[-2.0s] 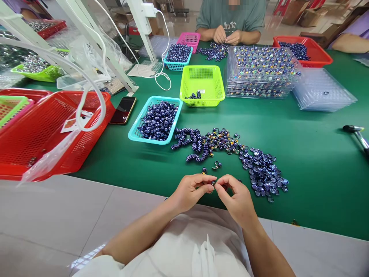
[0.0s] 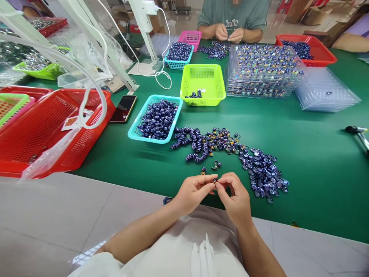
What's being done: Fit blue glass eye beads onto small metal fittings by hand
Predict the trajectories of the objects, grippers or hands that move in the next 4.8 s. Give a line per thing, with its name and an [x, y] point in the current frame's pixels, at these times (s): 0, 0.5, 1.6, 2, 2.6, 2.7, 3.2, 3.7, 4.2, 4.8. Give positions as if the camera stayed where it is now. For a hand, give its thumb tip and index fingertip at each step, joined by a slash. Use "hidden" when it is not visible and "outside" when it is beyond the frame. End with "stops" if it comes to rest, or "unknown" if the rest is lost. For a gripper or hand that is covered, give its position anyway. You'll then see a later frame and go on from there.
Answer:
blue eye bead and metal fitting assembly: [214, 182] [214, 184] [216, 189] [217, 190] [218, 194] [219, 194] [218, 187] [214, 181] [212, 181] [215, 185]
single blue eye bead: hidden [239, 182] [239, 182] [239, 182] [239, 182] [239, 182] [230, 182] [221, 181] [218, 183] [217, 183]
left hand: [218, 186]/[220, 178] [215, 182]/[216, 182] [214, 188]/[217, 184] [214, 188]/[218, 185] [215, 192]/[220, 191] [216, 193]/[220, 192] [220, 183]/[220, 183] [217, 179]/[217, 176] [215, 178]/[214, 176] [215, 183]/[217, 178]
right hand: [219, 184]/[218, 185] [223, 194]/[209, 194] [223, 191]/[219, 187] [222, 189]/[220, 186] [221, 193]/[218, 193] [222, 193]/[218, 194] [239, 184]/[235, 181] [224, 187]/[221, 180] [221, 188]/[219, 183] [220, 186]/[217, 181]

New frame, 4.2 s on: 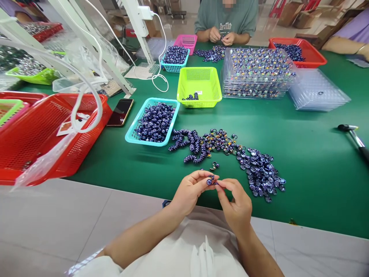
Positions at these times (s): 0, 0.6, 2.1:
blue eye bead and metal fitting assembly: [210, 182] [213, 185] [216, 198]
single blue eye bead: [216, 183] [215, 184] [218, 197]
left hand: [213, 179]/[212, 176] [213, 184]/[215, 179] [215, 206]/[213, 182]
right hand: [220, 188]/[217, 184] [218, 186]/[215, 181] [216, 197]/[210, 194]

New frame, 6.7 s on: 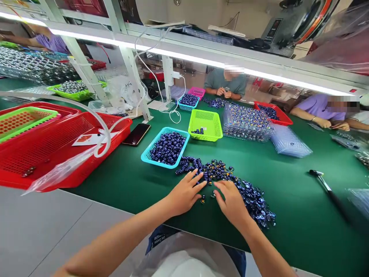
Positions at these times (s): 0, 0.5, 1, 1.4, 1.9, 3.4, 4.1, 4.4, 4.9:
bunch of dark blue bead chains: [191, 167] [192, 165] [190, 167] [189, 168] [186, 170] [189, 163] [191, 167] [189, 164] [189, 158]
left hand: [199, 195]/[206, 184] [193, 184]/[200, 181] [181, 187]/[183, 173] [188, 190]/[182, 169] [193, 184]/[182, 158] [194, 169]/[193, 154] [193, 154]/[192, 147] [190, 153]/[193, 151] [189, 151]/[192, 152]
right hand: [217, 191]/[213, 184] [211, 172]/[205, 167] [213, 170]/[210, 169] [197, 170]/[199, 159] [187, 157]/[186, 152] [194, 176]/[191, 156] [189, 173]/[197, 159] [190, 163]/[195, 155] [191, 152]/[190, 151]

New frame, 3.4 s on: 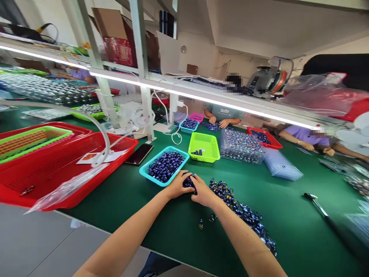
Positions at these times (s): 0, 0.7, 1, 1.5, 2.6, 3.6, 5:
bunch of dark blue bead chains: [189, 183] [190, 188] [188, 184] [188, 178] [195, 176] [206, 149] [204, 149]
small bunch of dark blue bead chains: hidden hidden hidden hidden [189, 195] [189, 195] [192, 187]
left hand: [193, 190]/[192, 174] [193, 174]/[191, 167] [190, 174]/[192, 171] [188, 171]/[192, 172] [195, 168]/[195, 165] [209, 133]/[209, 137] [194, 204]/[188, 173]
right hand: [193, 198]/[191, 177] [188, 194]/[196, 180] [189, 183]/[194, 176] [190, 173]/[189, 171] [198, 164]/[196, 164] [212, 136]/[210, 137] [202, 193]/[199, 177]

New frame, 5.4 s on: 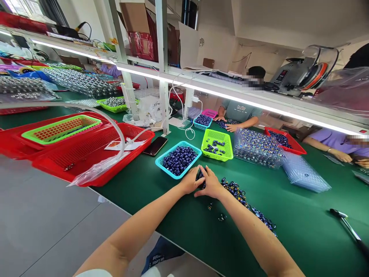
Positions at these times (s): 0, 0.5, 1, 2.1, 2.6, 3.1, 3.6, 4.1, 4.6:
small bunch of dark blue bead chains: [201, 178] [198, 183] [199, 178] [203, 173] [213, 162] [221, 150] stops
left hand: [204, 179]/[201, 166] [201, 168]/[201, 162] [200, 165]/[203, 165] [200, 163]/[201, 163] [208, 152]/[211, 152] [227, 140]/[225, 140] [210, 225]/[212, 191] [196, 175]/[196, 168] [181, 178]/[180, 178]
right hand: [196, 196]/[201, 166] [192, 194]/[195, 170] [196, 181]/[196, 170] [208, 163]/[207, 163] [217, 153]/[216, 152] [234, 142]/[229, 142] [254, 216]/[253, 202] [230, 198]/[225, 191] [196, 164]/[196, 159]

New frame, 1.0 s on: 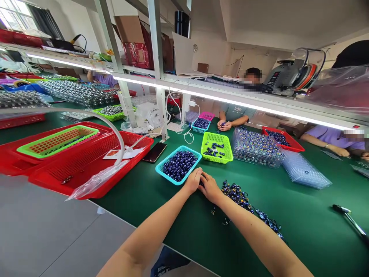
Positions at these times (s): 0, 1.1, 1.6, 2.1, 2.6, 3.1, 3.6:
small bunch of dark blue bead chains: [201, 182] [204, 177] [213, 165] [220, 153] stops
left hand: [201, 169]/[204, 169] [200, 167]/[202, 167] [208, 156]/[211, 155] [226, 142]/[224, 142] [214, 231]/[215, 195] [197, 180]/[197, 172] [183, 184]/[182, 184]
right hand: [197, 186]/[197, 174] [208, 167]/[207, 166] [217, 156]/[216, 155] [233, 144]/[228, 144] [258, 218]/[256, 203] [233, 201]/[228, 194] [196, 168]/[196, 163]

